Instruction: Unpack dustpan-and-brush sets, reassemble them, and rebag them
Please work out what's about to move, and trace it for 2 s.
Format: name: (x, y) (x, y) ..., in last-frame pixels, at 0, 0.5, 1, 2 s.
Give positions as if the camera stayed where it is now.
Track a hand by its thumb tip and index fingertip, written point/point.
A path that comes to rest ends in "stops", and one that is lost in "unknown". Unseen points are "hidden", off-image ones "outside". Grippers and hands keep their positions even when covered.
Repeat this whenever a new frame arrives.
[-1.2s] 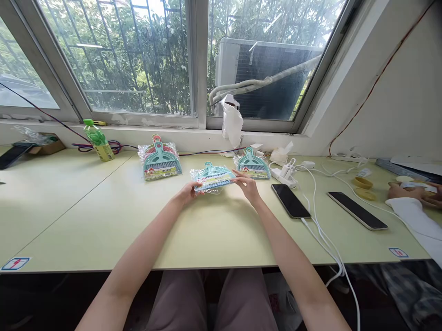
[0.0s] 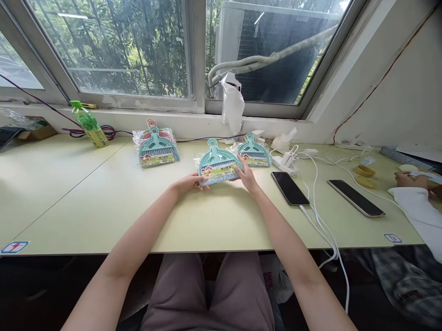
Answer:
left hand: (208, 179)/(211, 177) (211, 174)/(208, 162) (206, 167)/(194, 158) (212, 172)/(208, 167)

